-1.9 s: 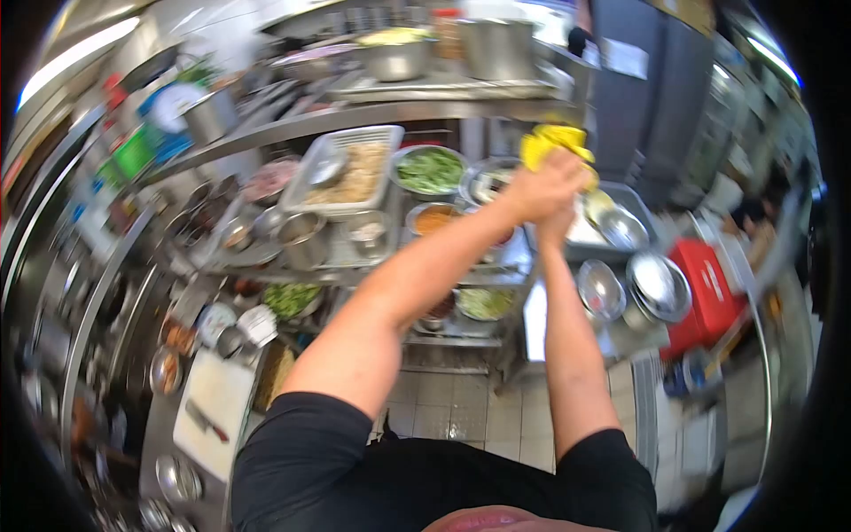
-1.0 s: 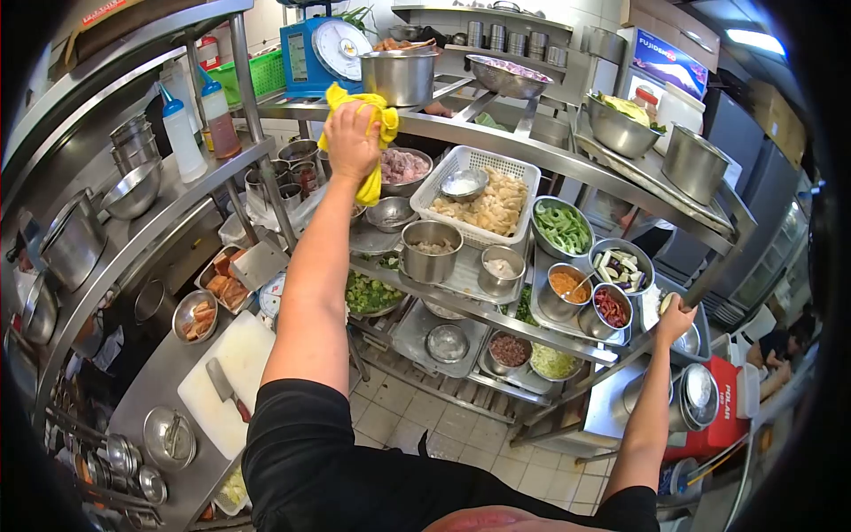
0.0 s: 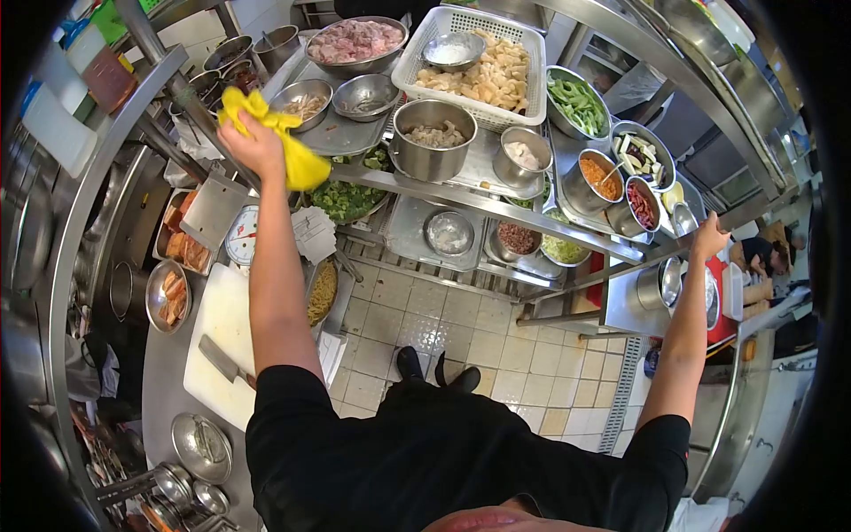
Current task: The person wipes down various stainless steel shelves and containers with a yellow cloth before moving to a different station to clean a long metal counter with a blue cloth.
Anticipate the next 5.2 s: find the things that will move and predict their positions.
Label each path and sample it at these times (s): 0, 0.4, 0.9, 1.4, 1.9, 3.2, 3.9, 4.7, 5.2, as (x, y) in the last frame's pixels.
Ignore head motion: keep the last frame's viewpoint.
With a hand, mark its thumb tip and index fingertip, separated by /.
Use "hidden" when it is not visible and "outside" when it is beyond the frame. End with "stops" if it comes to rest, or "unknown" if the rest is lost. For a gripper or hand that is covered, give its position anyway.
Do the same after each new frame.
yellow cloth: (275, 136) (282, 154) (342, 172) (515, 220) (610, 254) (314, 170) (281, 172) (409, 197) (581, 246)
left hand: (245, 112)/(236, 117) (279, 147)/(265, 146) (346, 172)/(330, 164) (524, 231)/(521, 208) (618, 269)/(622, 243) (332, 185)/(321, 160) (290, 169)/(267, 152) (420, 202)/(406, 179) (579, 254)/(586, 231)

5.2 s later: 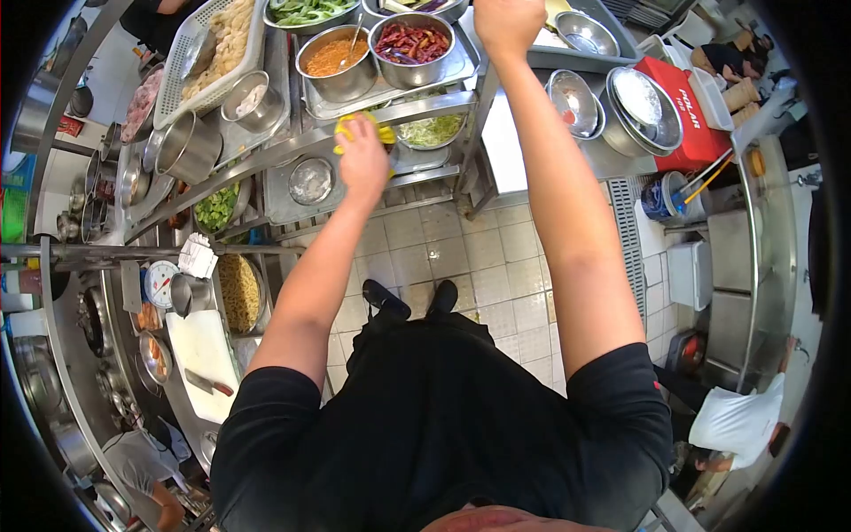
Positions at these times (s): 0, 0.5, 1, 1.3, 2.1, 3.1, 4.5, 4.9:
yellow cloth: (364, 133) (471, 117) outside (498, 70) (304, 143) (160, 224) (208, 358) (208, 358)
left hand: (370, 142)/(357, 114) (459, 102)/(458, 77) outside (517, 61)/(500, 43) (301, 169)/(303, 139) (160, 228)/(149, 215) (241, 351)/(225, 352) (265, 380)/(259, 382)
right hand: outside (488, 41)/(503, 30) (500, 200)/(501, 186) (521, 194)/(521, 180) outside outside (204, 247)/(205, 246) (269, 374)/(270, 376)

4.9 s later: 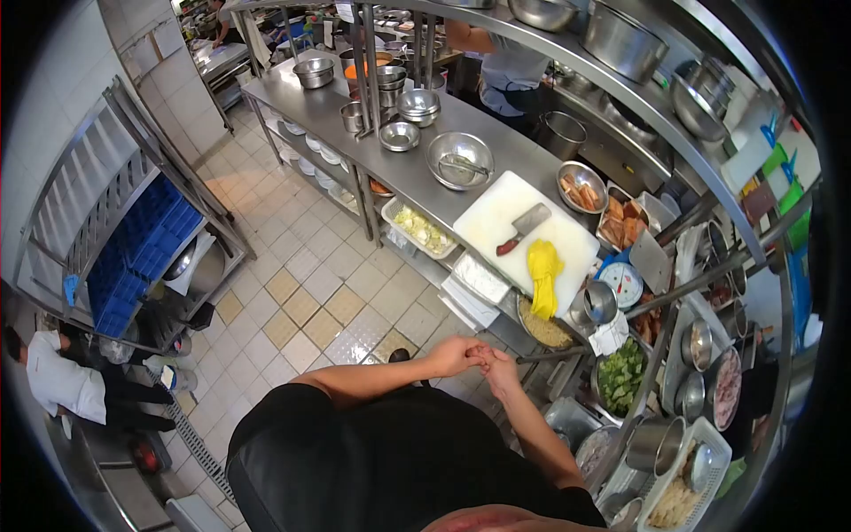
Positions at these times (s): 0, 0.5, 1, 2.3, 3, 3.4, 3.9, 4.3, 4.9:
yellow cloth: (543, 274) (543, 274) (543, 274) (543, 274) (543, 274) (551, 265) (543, 273) (390, 215) (317, 277)
left hand: (482, 363)/(486, 349) (454, 298)/(454, 291) (445, 289)/(445, 288) (333, 467)/(333, 464) (281, 417)/(276, 413) (271, 397)/(275, 398) (260, 290)/(264, 290) (331, 213)/(352, 230) (315, 257)/(327, 263)
right hand: (482, 351)/(479, 349) (460, 290)/(457, 294) (469, 284)/(460, 285) (420, 333)/(426, 331) (425, 315)/(429, 316) (521, 242)/(530, 238) (545, 246)/(549, 247) (383, 192)/(399, 187) (504, 259)/(511, 253)

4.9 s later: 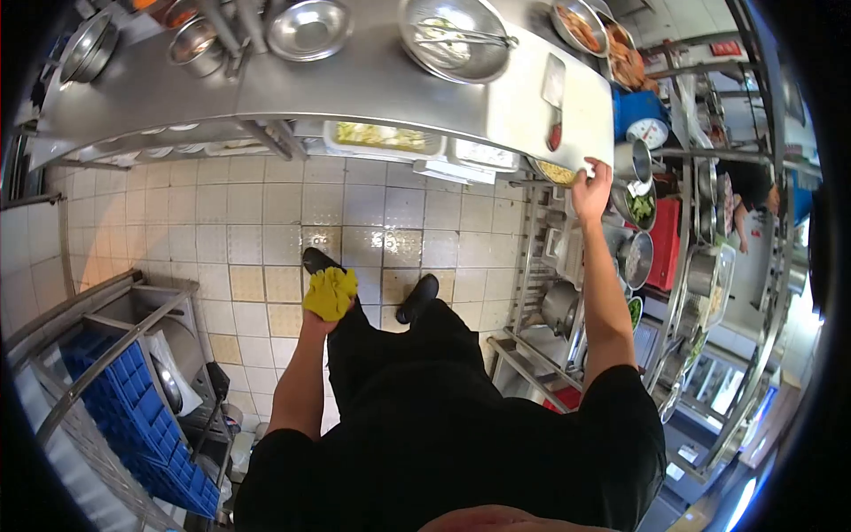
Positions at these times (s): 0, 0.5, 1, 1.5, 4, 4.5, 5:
yellow cloth: (330, 293) (417, 252) (476, 176) (456, 179) hidden hidden hidden
left hand: (314, 281)/(335, 275) (422, 243)/(418, 238) (481, 185)/(483, 175) (458, 176)/(457, 168) unknown

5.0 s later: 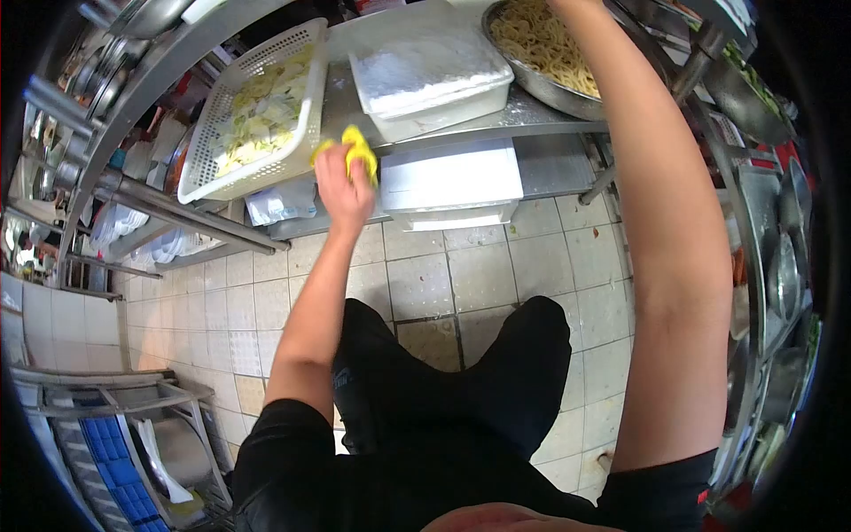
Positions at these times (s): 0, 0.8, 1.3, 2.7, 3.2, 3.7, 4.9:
yellow cloth: hidden (362, 123) (353, 115) (541, 145) (509, 108) (505, 107) (495, 180)
translucent lidded plastic tub: (428, 73) (414, 66) (410, 51) (401, 72) stops

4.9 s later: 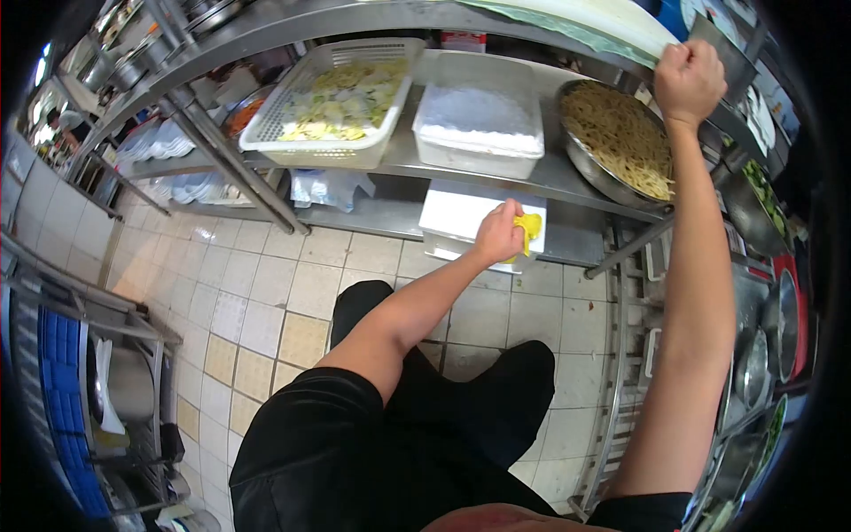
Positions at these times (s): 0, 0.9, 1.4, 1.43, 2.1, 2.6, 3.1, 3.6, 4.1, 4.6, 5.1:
yellow cloth: (527, 229) (262, 221) (261, 174) (263, 175) (264, 202) (210, 137) (238, 164) (253, 192) (263, 180) (194, 128) (245, 188)
left hand: (511, 226)/(514, 213) (255, 210)/(244, 205) (259, 169)/(249, 153) (262, 170)/(250, 154) (247, 180)/(237, 180) (225, 130)/(194, 130) (243, 160)/(225, 165) (260, 189)/(242, 186) (259, 180)/(242, 170) (180, 110)/(164, 118) (253, 185)/(236, 194)
right hand: (675, 43)/(681, 48) (688, 53)/(692, 53) (699, 62)/(703, 58) (700, 63)/(705, 59) (693, 60)/(699, 57) (715, 84)/(722, 79) (741, 88)/(744, 78) (719, 71)/(727, 68) (713, 69)/(721, 64) (727, 83)/(733, 78) (745, 101)/(749, 102)

